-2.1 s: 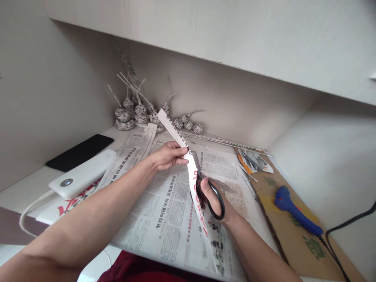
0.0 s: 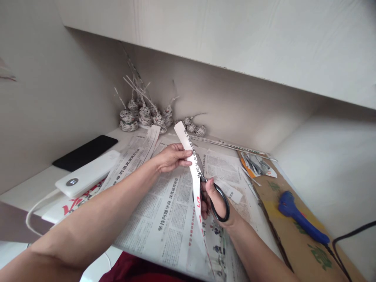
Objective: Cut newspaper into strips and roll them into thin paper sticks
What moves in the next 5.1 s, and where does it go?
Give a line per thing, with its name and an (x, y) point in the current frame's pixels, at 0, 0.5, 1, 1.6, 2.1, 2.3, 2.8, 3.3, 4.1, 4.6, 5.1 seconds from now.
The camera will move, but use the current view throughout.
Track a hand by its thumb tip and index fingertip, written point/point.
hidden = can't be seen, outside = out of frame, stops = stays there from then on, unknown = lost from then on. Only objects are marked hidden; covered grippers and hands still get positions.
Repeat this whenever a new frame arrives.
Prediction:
black-handled scissors: (207, 188) (202, 187) (207, 189) (203, 187) (207, 187) (204, 186) (209, 188) (205, 186) (206, 189) (222, 179) (221, 177)
newspaper strip with red lettering: (197, 188) (193, 192) (197, 201) (195, 206) (196, 209) (196, 210) (196, 214) (198, 214) (192, 220) (193, 221) (197, 214)
left hand: (194, 154)/(193, 152) (187, 147)/(188, 147) (195, 156)/(194, 154) (188, 149)/(188, 149) (195, 157)/(193, 157) (192, 154)/(191, 153) (196, 159)/(194, 158) (193, 154)/(192, 152) (197, 167)/(196, 166) (198, 169)/(197, 168) (184, 129)/(178, 133)
right hand: (210, 179)/(198, 204) (203, 181)/(200, 202) (205, 182)/(201, 204) (201, 183)/(200, 205) (205, 180)/(201, 204) (200, 183)/(202, 200) (205, 180)/(201, 200) (200, 182)/(201, 198) (204, 183)/(199, 202) (221, 175)/(210, 190) (214, 173)/(215, 181)

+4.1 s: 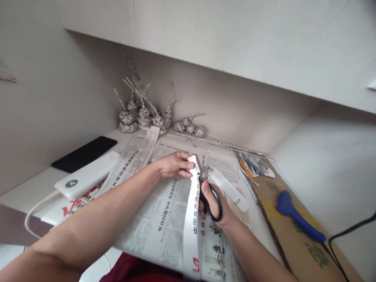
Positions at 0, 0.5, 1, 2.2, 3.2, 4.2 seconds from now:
black-handled scissors: (206, 190) (221, 179) (222, 179) (219, 177) (235, 171) (231, 170)
newspaper strip with red lettering: (192, 219) (193, 221) (197, 214) (127, 185) (138, 173) (138, 173)
left hand: (196, 168)/(195, 166) (198, 170)/(196, 169) (183, 131)/(178, 134) (156, 133)/(156, 127) (229, 236)/(229, 202) (170, 217)/(175, 208)
right hand: (204, 183)/(198, 202) (220, 175)/(210, 190) (213, 174)/(214, 181) (210, 172)/(214, 182) (227, 165)/(227, 175) (223, 169)/(226, 175)

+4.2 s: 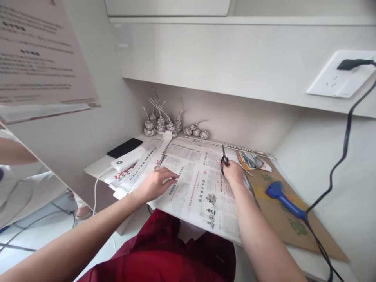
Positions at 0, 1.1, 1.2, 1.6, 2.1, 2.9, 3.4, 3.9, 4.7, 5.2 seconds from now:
black-handled scissors: (224, 160) (223, 160) (224, 161) (223, 161) (220, 165) stops
newspaper strip with red lettering: (156, 157) (156, 168) (156, 168) (155, 171) (153, 175) (189, 154) (184, 164) (193, 168) (194, 170) (202, 175)
left hand: (176, 180)/(180, 178) (171, 155)/(164, 135) (171, 155)/(167, 135) (170, 154)/(174, 137) (171, 159)/(171, 150) (175, 131)/(175, 131) (165, 139)/(153, 136) (193, 178)/(201, 162) (187, 169)/(188, 164) (200, 177)/(198, 170)
right hand: (219, 160)/(223, 166) (221, 164)/(226, 167) (221, 163)/(226, 167) (221, 166)/(227, 168) (222, 165)/(225, 167) (193, 170)/(197, 171) (207, 180)/(211, 179) (208, 183)/(210, 182) (228, 188)/(229, 190) (259, 184)/(247, 182)

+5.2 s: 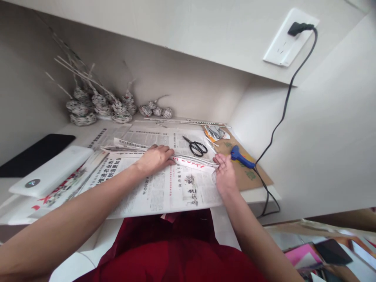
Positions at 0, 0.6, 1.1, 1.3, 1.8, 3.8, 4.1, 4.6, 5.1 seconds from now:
black-handled scissors: (196, 146) (196, 146) (196, 146) (196, 146) (196, 146) (202, 155) stops
newspaper strip with red lettering: (176, 160) (175, 160) (170, 158) (164, 152) (163, 143) (161, 130) stops
newspaper strip with white margin: (88, 171) (88, 171) (88, 171) (88, 171) hidden hidden (67, 186) (80, 178) hidden
left hand: (175, 162)/(171, 155) (175, 161)/(170, 155) (169, 160)/(167, 156) (155, 153)/(155, 152) (133, 138)/(133, 136) (114, 129)/(128, 115) (109, 152)/(110, 133) (112, 146)/(113, 132) unknown
right hand: (229, 154)/(218, 154) (200, 169)/(215, 153) (198, 166)/(197, 162) (202, 161)/(201, 164) (199, 146)/(199, 147) (207, 154)/(209, 154) stops

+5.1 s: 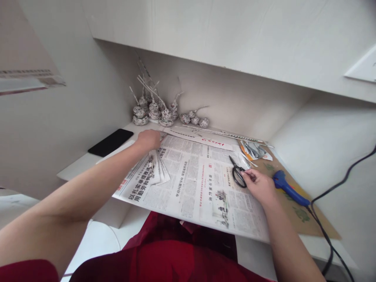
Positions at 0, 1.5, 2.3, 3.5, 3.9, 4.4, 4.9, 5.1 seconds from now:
newspaper strip with white margin: hidden (206, 182) (199, 164) (204, 169) (187, 154) (193, 168) (200, 166) (199, 166)
right hand: (241, 173)/(243, 175) (224, 168)/(220, 158) (206, 181)/(207, 167) (197, 169)/(194, 164) (215, 179)/(219, 187) (216, 184)/(217, 185) (232, 183)/(230, 186) (231, 180)/(230, 184)

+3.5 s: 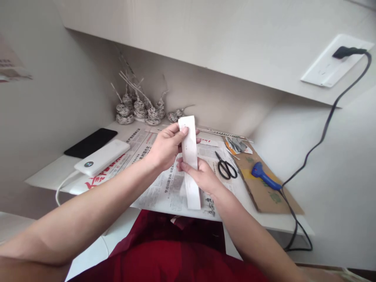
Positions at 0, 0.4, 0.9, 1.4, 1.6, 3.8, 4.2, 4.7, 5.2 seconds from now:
newspaper strip with white margin: (190, 162) (175, 150) (182, 164) (188, 162) (187, 162) (180, 135) stops
left hand: (189, 128)/(191, 126) (156, 135)/(152, 130) (178, 166)/(183, 150) (165, 153)/(163, 154) (163, 151)/(162, 152) (178, 150)/(180, 150) stops
right hand: (184, 163)/(182, 159) (202, 173)/(206, 179) (203, 178)/(204, 179) (217, 175)/(216, 178) (217, 172)/(216, 177) unknown

